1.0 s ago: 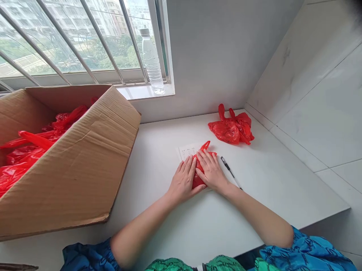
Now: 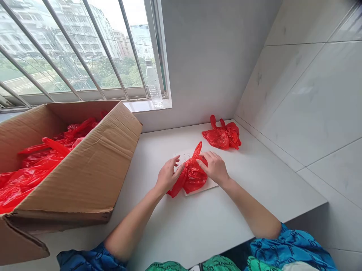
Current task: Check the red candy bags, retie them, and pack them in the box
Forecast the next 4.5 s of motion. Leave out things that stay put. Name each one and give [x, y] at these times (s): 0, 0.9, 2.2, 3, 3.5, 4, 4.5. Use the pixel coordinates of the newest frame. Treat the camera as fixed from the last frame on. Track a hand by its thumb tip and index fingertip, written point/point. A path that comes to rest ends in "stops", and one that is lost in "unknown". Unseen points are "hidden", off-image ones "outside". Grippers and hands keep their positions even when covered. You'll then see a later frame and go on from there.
red plastic candy bag: [192, 173] [197, 166] [189, 163] [187, 164] [189, 171] stops
left hand: [184, 167]/[181, 157] [186, 164]/[183, 158] [179, 165]/[180, 162] [181, 157]/[182, 152] [182, 162]/[184, 156] unknown
right hand: [196, 163]/[198, 158] [205, 155]/[198, 156] [208, 166]/[207, 168] [195, 167]/[195, 161] [196, 166]/[193, 160] [193, 170]/[191, 158] [193, 170]/[191, 158]

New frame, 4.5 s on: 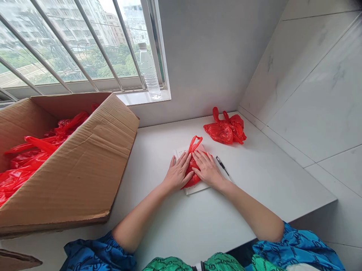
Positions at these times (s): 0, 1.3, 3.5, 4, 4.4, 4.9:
red plastic candy bag: [219, 131] [219, 131] [219, 131] [219, 131] [216, 128] [183, 164]
right hand: [194, 167]/[192, 155] [194, 167]/[192, 155] [192, 168]/[194, 175] [210, 151]/[209, 152] [218, 135]/[220, 130] [195, 187]/[189, 181]

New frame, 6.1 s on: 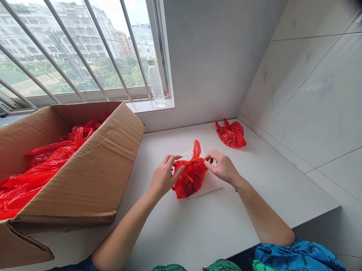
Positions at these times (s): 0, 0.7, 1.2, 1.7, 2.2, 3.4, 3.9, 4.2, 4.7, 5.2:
red plastic candy bag: [190, 176] [192, 177] [194, 175] [193, 165] [191, 176] [197, 182] [196, 181] [195, 181] [198, 179] [199, 183]
red and white candy packet: hidden hidden hidden hidden hidden [201, 172] [201, 172] [204, 172] [211, 160] [203, 163]
left hand: [182, 166]/[181, 162] [188, 166]/[188, 167] [189, 167]/[192, 158] [165, 154]/[169, 156] [171, 174]/[172, 180] [189, 197]/[185, 178] [188, 184]/[185, 174] [196, 181]/[194, 170] [195, 184]/[196, 167] [198, 167]/[195, 171]
right hand: [207, 161]/[207, 164] [202, 160]/[201, 161] [203, 160]/[202, 153] [231, 146]/[232, 144] [200, 172]/[208, 177] [213, 184]/[215, 177] [210, 181]/[210, 172] [202, 177]/[206, 169] [213, 160]/[214, 167] [204, 164]/[200, 166]

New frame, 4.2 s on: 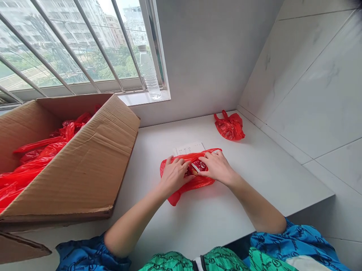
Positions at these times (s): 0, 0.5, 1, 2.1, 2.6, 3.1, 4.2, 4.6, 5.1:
red and white candy packet: [199, 166] [207, 154] [196, 159] [206, 158] [206, 155] [198, 164] [194, 169] [193, 171] [198, 168]
dark red candy packet: hidden hidden hidden [182, 165] [184, 166] hidden hidden hidden [181, 173]
left hand: [192, 175]/[190, 165] [192, 178]/[192, 162] [193, 162]/[191, 166] [187, 167]/[187, 161] [186, 169]/[187, 159] [192, 168]/[189, 171] [185, 165]/[182, 170] [182, 166]/[183, 169] [171, 202]/[171, 194]
right hand: [199, 171]/[202, 163] [209, 154]/[210, 161] [199, 158]/[196, 160] [203, 161]/[202, 159] [202, 160]/[199, 157] [196, 172]/[194, 161] [201, 161]/[204, 172] [200, 162]/[206, 173] [228, 148]/[230, 152]

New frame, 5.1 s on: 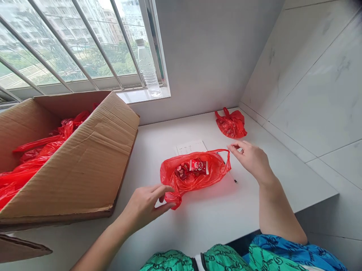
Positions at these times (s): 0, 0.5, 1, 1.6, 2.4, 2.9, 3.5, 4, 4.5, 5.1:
red plastic candy bag: [193, 173] [193, 176] [197, 176] [188, 174] [184, 165] [184, 165] [185, 165] [182, 165] [184, 157] [182, 160]
left hand: [172, 200]/[171, 192] [170, 192]/[167, 194] [164, 184]/[160, 186] [165, 126]/[165, 125] [184, 136]/[188, 145] [191, 142]/[192, 146] [183, 134]/[188, 138] [176, 130]/[183, 128] [167, 130]/[165, 126] [173, 142]/[172, 138]
right hand: [230, 146]/[232, 150] [228, 149]/[230, 151] [223, 136]/[225, 138] [181, 148]/[184, 116] [196, 125]/[188, 111] [191, 123]/[180, 126] [196, 141]/[187, 140] [200, 143]/[200, 146] [226, 164]/[230, 169] [210, 147]/[210, 130]

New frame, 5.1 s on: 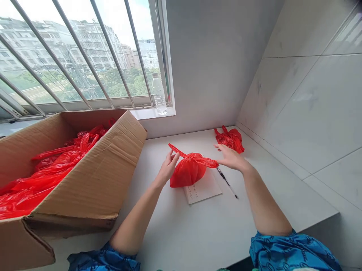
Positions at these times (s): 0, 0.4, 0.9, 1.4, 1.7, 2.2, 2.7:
red plastic candy bag: [188, 170] [194, 177] stops
left hand: [179, 154]/[177, 151] [192, 175]/[195, 165] stops
right hand: [213, 160]/[212, 145] [193, 179]/[191, 160] [192, 182]/[192, 163] stops

